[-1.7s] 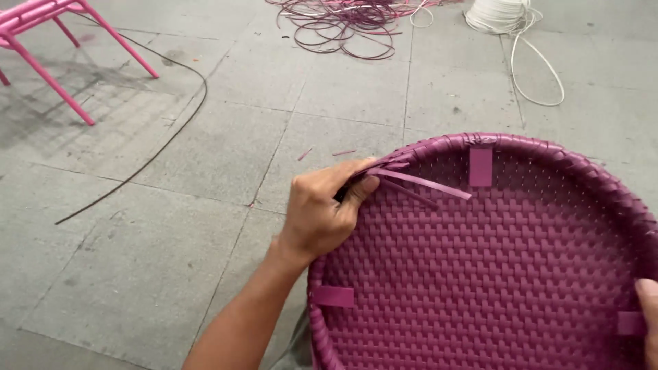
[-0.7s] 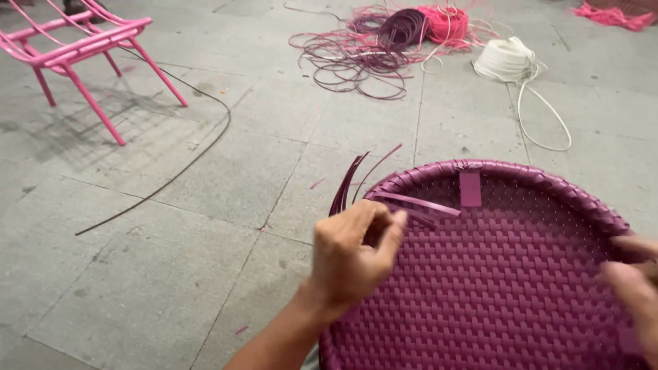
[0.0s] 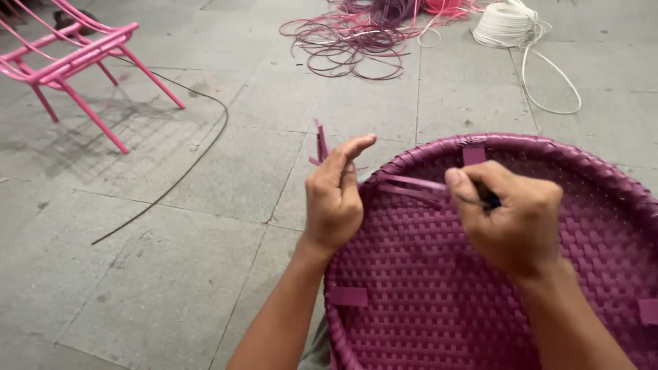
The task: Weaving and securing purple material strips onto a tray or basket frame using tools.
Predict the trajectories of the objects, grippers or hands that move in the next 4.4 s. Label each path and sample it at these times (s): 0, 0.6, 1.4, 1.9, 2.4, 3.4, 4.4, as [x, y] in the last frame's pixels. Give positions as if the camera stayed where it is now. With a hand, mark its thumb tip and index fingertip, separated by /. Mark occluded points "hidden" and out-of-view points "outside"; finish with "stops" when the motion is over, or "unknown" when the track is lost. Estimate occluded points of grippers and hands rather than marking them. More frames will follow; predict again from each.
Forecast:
metal weaving tool with blue handle: [489, 199] [459, 246] [444, 256] [434, 252] [439, 213] [427, 194] [420, 192]
left hand: [350, 163]/[367, 136] [388, 204]/[387, 161] [325, 188]/[321, 173] [373, 167]/[367, 155] [377, 181]/[383, 183] [376, 187]/[370, 186] [379, 181]/[372, 172]
right hand: [455, 173]/[460, 181] [437, 224]/[447, 218] [427, 231]/[441, 233] [400, 252]/[415, 216] [429, 215]/[414, 195] [407, 189]/[400, 176] [400, 188]/[412, 194]

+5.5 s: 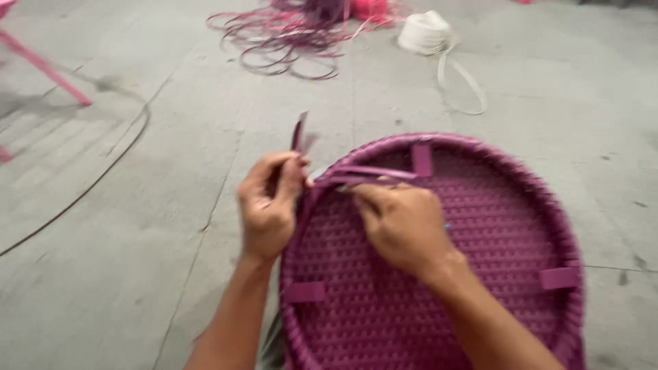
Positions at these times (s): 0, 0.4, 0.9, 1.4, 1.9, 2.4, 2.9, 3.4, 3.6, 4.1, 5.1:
round purple woven basket: [432, 265] [442, 266] [447, 260] [447, 265] [446, 267] [442, 264] [448, 265] [449, 261] [449, 258] [454, 258] [456, 258]
metal weaving tool with blue handle: [391, 203] [395, 206] [384, 193] [388, 209] [365, 202] [438, 199] [385, 212] [387, 212] [385, 207] stops
left hand: [294, 165]/[304, 162] [309, 172]/[309, 178] [314, 179]/[308, 186] [319, 183]/[314, 186] [329, 183]/[324, 181] [332, 195]/[311, 170] [307, 171]/[291, 164] [315, 167]/[312, 151] [301, 171]/[319, 175] [315, 182]/[303, 198] [315, 185]/[308, 199]
right hand: [354, 205]/[349, 194] [355, 195]/[357, 186] [345, 191]/[348, 186] [350, 203]/[347, 190] [340, 193]/[346, 189] [412, 200]/[425, 205] [361, 209]/[351, 192] [351, 204]/[346, 192] [348, 200]/[347, 192] [344, 205]/[343, 195] [349, 203]/[343, 190]

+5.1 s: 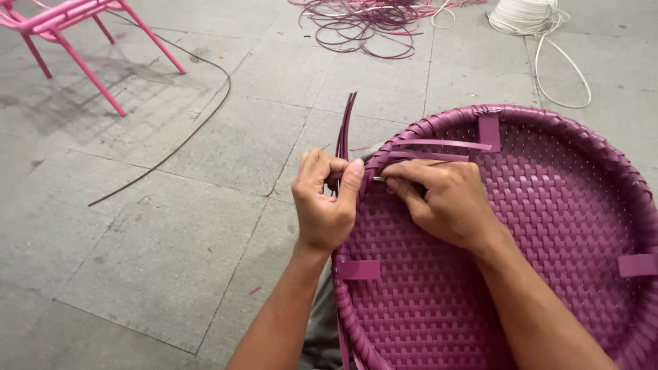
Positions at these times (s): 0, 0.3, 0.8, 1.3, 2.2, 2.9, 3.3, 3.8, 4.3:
round purple woven basket: [499, 249] [503, 246] [499, 261] [503, 259] [505, 262] [486, 267] [483, 262] [481, 261] [485, 253]
metal weaving tool with blue handle: [424, 188] [424, 187] [417, 206] [429, 185] [434, 228] [436, 209] [424, 202] [414, 199] [412, 191]
left hand: [358, 162]/[349, 176] [358, 165]/[349, 180] [366, 171]/[358, 172] [378, 193]/[347, 156] [348, 200]/[354, 177] [359, 163]/[361, 147] [350, 166]/[360, 156] [329, 163]/[353, 162] [343, 183]/[338, 189]
right hand: [390, 183]/[385, 171] [392, 183]/[387, 171] [387, 206]/[387, 180] [404, 173]/[407, 169] [398, 229]/[424, 224] [393, 198]/[390, 185] [380, 193]/[378, 186] [383, 193]/[380, 184] [381, 189]/[379, 178]

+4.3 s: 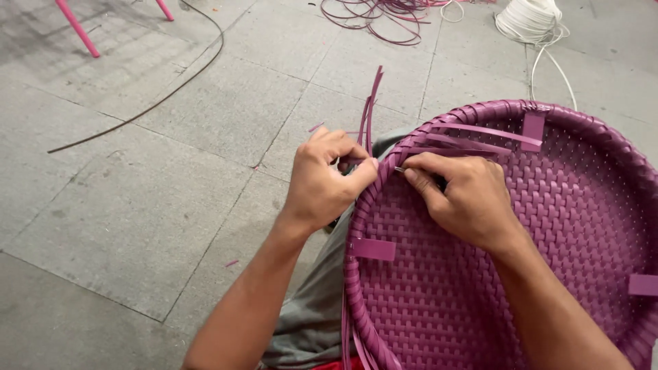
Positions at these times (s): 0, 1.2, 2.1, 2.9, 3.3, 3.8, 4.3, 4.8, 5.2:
round purple woven basket: [512, 252] [526, 259] [528, 254] [503, 256] [500, 254] [503, 259] [499, 264] [517, 264] [517, 270]
metal weaving tool with blue handle: [440, 181] [429, 179] [496, 162] [510, 183] [500, 150] [493, 143] [471, 154] [474, 157] [448, 198]
left hand: [371, 163]/[364, 169] [405, 191]/[383, 128] [403, 176]/[400, 147] [397, 194]/[380, 142] [400, 182]/[372, 148] [403, 182]/[377, 150] [370, 140]/[378, 152] [382, 168]/[372, 176] [398, 178]/[383, 181]
right hand: [408, 175]/[405, 162] [409, 174]/[419, 171] [475, 152]/[481, 156] [455, 192]/[434, 170] [444, 173]/[428, 157] [447, 161]/[435, 161] [425, 165]/[412, 167] [425, 172]/[418, 169] [411, 191]/[426, 185]

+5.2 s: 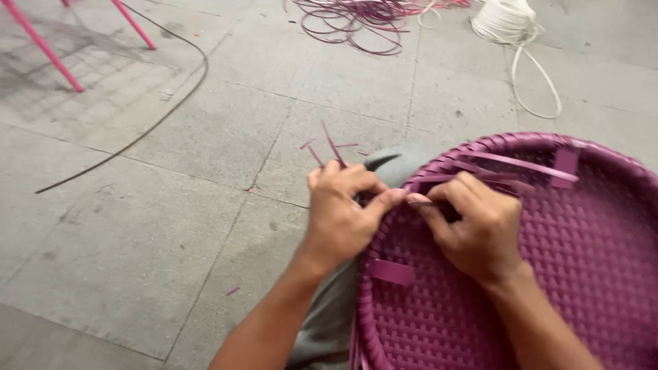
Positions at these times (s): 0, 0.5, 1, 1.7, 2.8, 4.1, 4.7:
round purple woven basket: [526, 280] [529, 275] [543, 280] [556, 282] [562, 277] [558, 278] [520, 277]
metal weaving tool with blue handle: [450, 211] [443, 206] [469, 197] [514, 190] [486, 196] [460, 221] [497, 216]
left hand: [399, 194]/[384, 198] [404, 190]/[400, 181] [403, 222]/[390, 176] [448, 178]/[446, 160] [407, 188]/[396, 198] [413, 183]/[406, 182] [404, 211]/[386, 178]
right hand: [412, 206]/[427, 199] [417, 192]/[429, 192] [437, 189]/[453, 191] [477, 175]/[478, 172] [441, 190]/[443, 182] [429, 207]/[436, 186] [468, 208]/[485, 199]

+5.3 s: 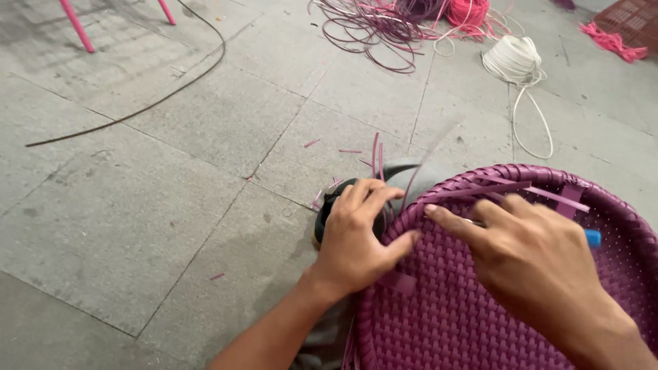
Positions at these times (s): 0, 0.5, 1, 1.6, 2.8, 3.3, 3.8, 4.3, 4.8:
round purple woven basket: [519, 298] [512, 293] [512, 296] [516, 307] [524, 308] stops
metal weaving tool with blue handle: [526, 229] [487, 188] [485, 185] [482, 197] stops
left hand: [412, 239]/[398, 195] [406, 220]/[395, 200] [404, 219]/[399, 200] [406, 197]/[380, 198] [413, 178]/[400, 173] [389, 166]/[385, 156] [427, 170]/[410, 163] [417, 181]/[416, 172] [398, 201]/[382, 206]
right hand: [477, 238]/[437, 209] [456, 217]/[445, 198] [449, 200]/[425, 193] [447, 202]/[420, 201] [436, 209]/[424, 206] [435, 212]/[424, 208] [434, 215]/[427, 209] [429, 213]/[430, 208] [431, 212]/[424, 207]

